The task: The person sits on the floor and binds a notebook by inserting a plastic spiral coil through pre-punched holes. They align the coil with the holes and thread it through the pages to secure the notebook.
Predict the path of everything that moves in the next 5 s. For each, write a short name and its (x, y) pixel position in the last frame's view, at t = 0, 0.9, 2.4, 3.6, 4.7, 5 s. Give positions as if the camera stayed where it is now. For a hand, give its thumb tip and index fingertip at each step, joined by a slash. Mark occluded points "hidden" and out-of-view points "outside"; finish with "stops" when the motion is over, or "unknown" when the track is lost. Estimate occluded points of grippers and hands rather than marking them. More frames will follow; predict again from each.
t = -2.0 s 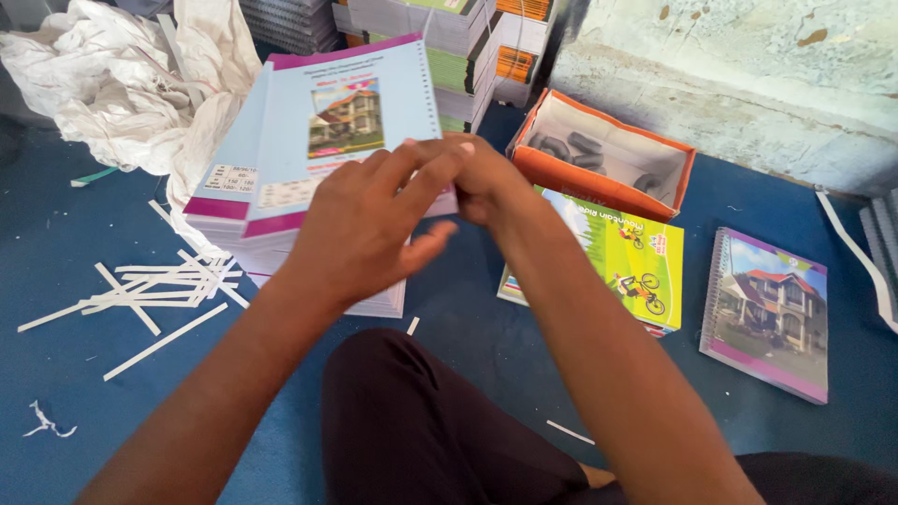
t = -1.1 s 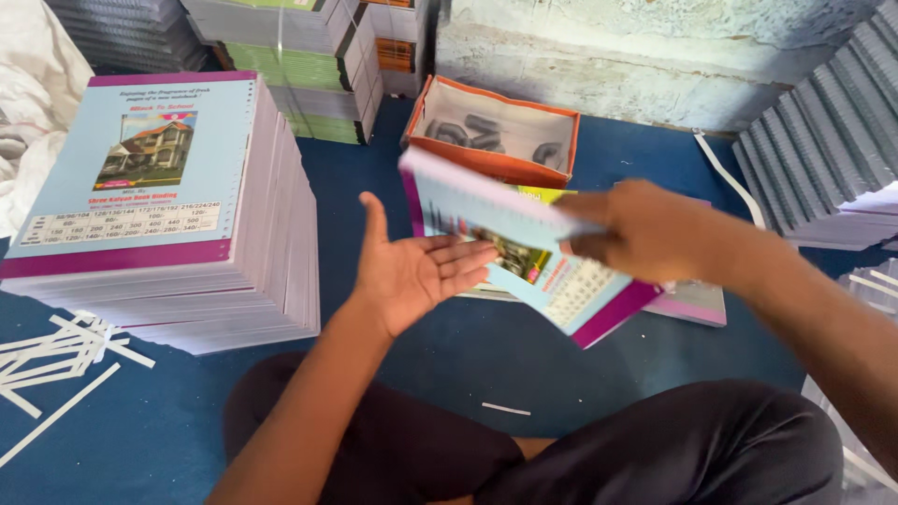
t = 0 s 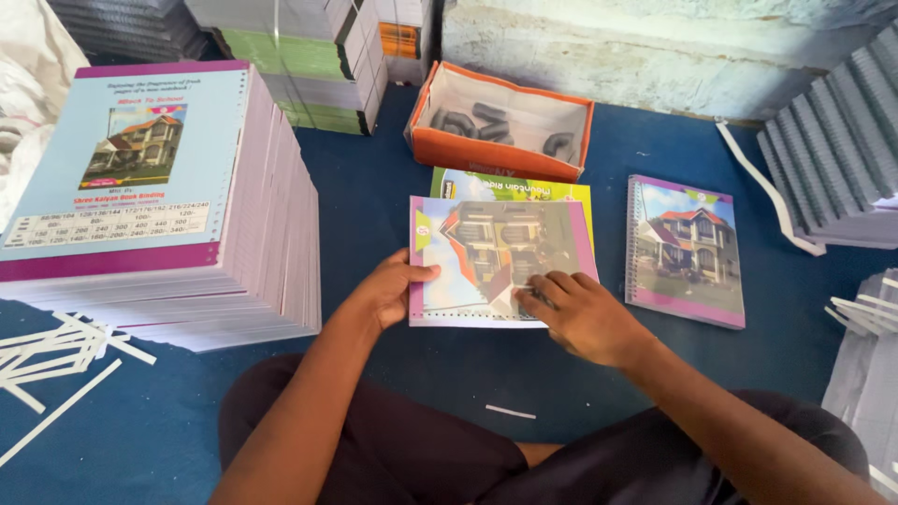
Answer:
unbound punched notebook with house cover: (502, 262) (527, 257) (552, 198) (551, 194) (535, 234) (536, 239)
left hand: (437, 268)/(436, 250) (444, 267)/(444, 244) (454, 206)/(449, 182) (457, 210)/(450, 194) (461, 235)/(460, 232) (461, 241)/(458, 239)
right hand: (548, 329)/(517, 291) (596, 260)/(591, 263) (621, 224)/(618, 210) (602, 227)/(610, 200) (596, 248)/(592, 229) (593, 252)/(589, 242)

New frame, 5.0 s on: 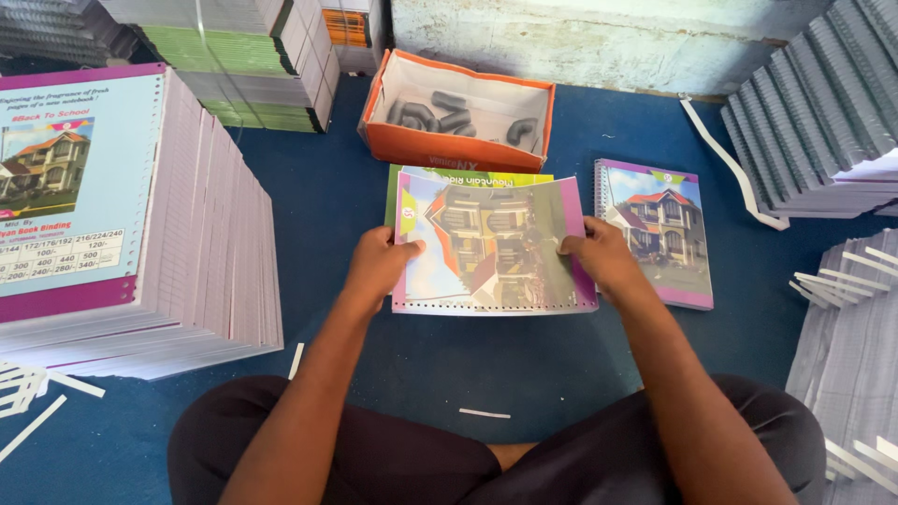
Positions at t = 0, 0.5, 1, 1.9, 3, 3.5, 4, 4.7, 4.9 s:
unbound punched notebook with house cover: (494, 243) (492, 244) (489, 246) (470, 174) stops
clear gray plastic spiral coil: (521, 129) (521, 129) (521, 129) (521, 129) hidden (587, 123) (577, 132) (486, 223) (491, 213)
left hand: (421, 244)/(420, 242) (416, 246)/(407, 241) (424, 252)/(409, 226) (418, 241)/(414, 220) (460, 251)/(463, 232) (460, 248)/(465, 229) (431, 239)/(432, 218) (502, 243)/(508, 225) (502, 236)/(511, 218)
right hand: (563, 246)/(559, 235) (557, 252)/(598, 209) (555, 248)/(559, 222) (540, 149)/(544, 156) (553, 136)/(585, 151) (564, 132)/(595, 145) (602, 151)/(604, 148) (510, 263)/(503, 256) (514, 253)/(509, 245)

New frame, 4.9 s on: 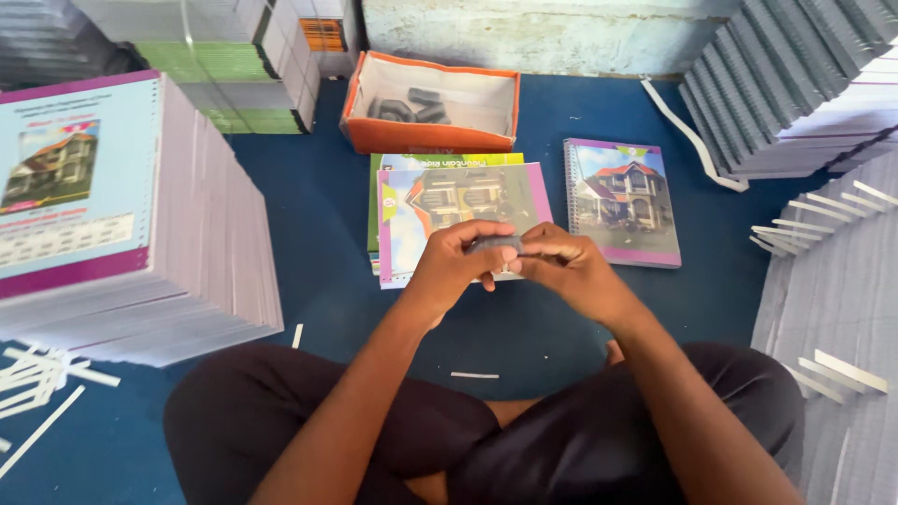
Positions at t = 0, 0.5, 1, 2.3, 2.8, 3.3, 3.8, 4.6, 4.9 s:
clear gray plastic spiral coil: (497, 245) (513, 196) (500, 158) (522, 201) (513, 202) (520, 206) (532, 205) (518, 209) (512, 213)
left hand: (505, 252)/(513, 232) (518, 207)/(519, 193) (497, 151)/(495, 147) (416, 217)/(428, 210) (331, 202)/(332, 220) (256, 216)/(258, 220) (379, 219)/(387, 231) (475, 254)/(483, 249) (485, 266)/(493, 257)
right hand: (517, 268)/(511, 259) (544, 218)/(536, 212) (512, 163)/(506, 166) (612, 194)/(613, 210) (693, 199)/(692, 212) (772, 216)/(769, 224) (672, 189)/(668, 202) (539, 243)/(543, 239) (509, 263)/(505, 250)

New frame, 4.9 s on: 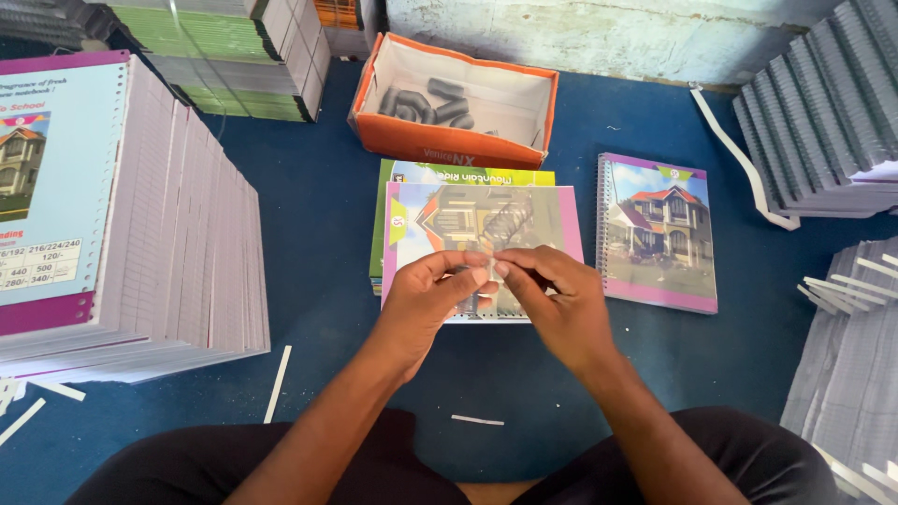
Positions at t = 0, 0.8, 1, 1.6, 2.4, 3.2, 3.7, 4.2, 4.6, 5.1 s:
clear gray plastic spiral coil: (502, 229) (531, 245) (545, 238) (521, 237) (515, 198) (544, 221) (520, 221) (522, 233) (507, 250) (545, 229)
left hand: (477, 275)/(487, 264) (483, 292)/(472, 277) (473, 292)/(463, 282) (416, 240)/(426, 255) (286, 187)/(297, 202) (480, 273)/(492, 274) (480, 272)/(491, 266) (493, 284)/(502, 275) (502, 288)/(503, 269) (486, 267)/(473, 268)
right hand: (503, 272)/(499, 257) (575, 231)/(565, 236) (603, 217)/(594, 223) (604, 219)/(596, 226) (734, 200)/(732, 208) (579, 215)/(571, 218) (551, 237)/(559, 222) (510, 276)/(513, 253) (510, 274)/(510, 264) (530, 259)/(529, 253)

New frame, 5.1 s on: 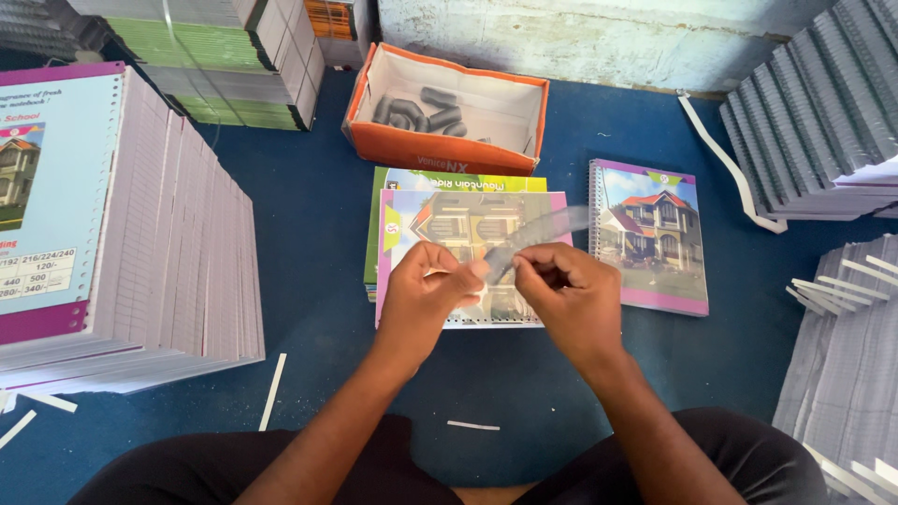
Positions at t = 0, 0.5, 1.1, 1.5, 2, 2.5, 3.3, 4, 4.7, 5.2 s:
clear gray plastic spiral coil: (533, 233) (527, 241) (535, 232) (537, 209) (550, 220) (542, 234) (544, 204) (549, 212) (428, 320) (357, 299)
left hand: (475, 271)/(463, 272) (493, 291)/(485, 272) (432, 243)/(439, 248) (293, 197)/(298, 212) (237, 200)/(238, 209) (189, 224)/(198, 219) (264, 194)/(272, 201) (433, 211)/(441, 246) (484, 259)/(484, 232) (381, 280)/(402, 296)
right hand: (519, 263)/(519, 256) (515, 265)/(516, 262) (598, 225)/(586, 231) (724, 210)/(706, 219) (831, 225)/(813, 240) (858, 252)/(836, 262) (818, 215)/(796, 220) (588, 219)/(583, 224) (456, 319)/(457, 300) (443, 321)/(457, 316)

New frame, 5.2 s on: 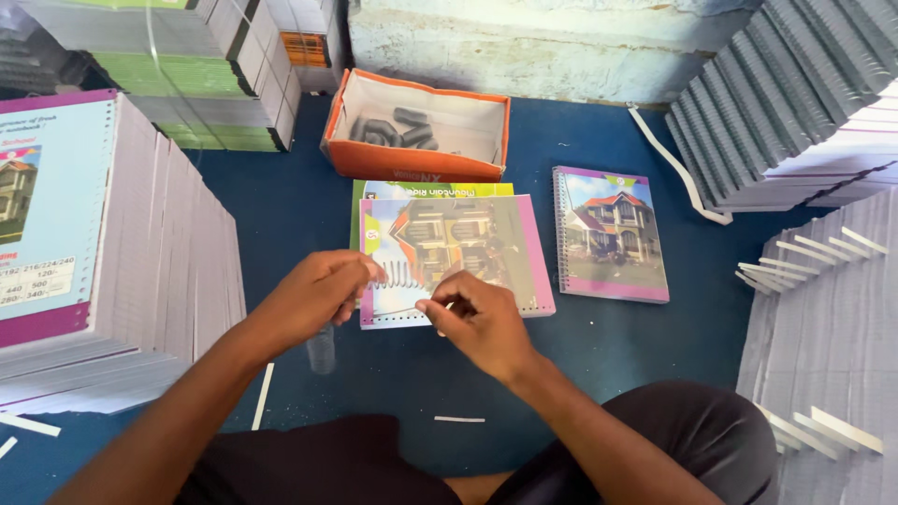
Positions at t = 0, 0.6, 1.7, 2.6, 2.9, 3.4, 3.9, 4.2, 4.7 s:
clear gray plastic spiral coil: (341, 290) (389, 288) (424, 300) (268, 363) (262, 375) (272, 372) (274, 369) (263, 373) (265, 369)
left hand: (363, 271)/(383, 286) (412, 303)/(422, 271) (417, 304)/(424, 288) (361, 307)/(369, 288) (342, 334)/(344, 329) (345, 326)/(347, 322) (347, 326)/(346, 322) (348, 322)/(346, 330) (353, 321)/(348, 330)
right hand: (422, 306)/(435, 302) (432, 306)/(425, 301) (444, 286)/(441, 296) (415, 324)/(411, 318) (380, 358)/(380, 353) (374, 361)/(374, 358) (373, 351)/(375, 350) (369, 343)/(371, 347) (353, 325)/(344, 340)

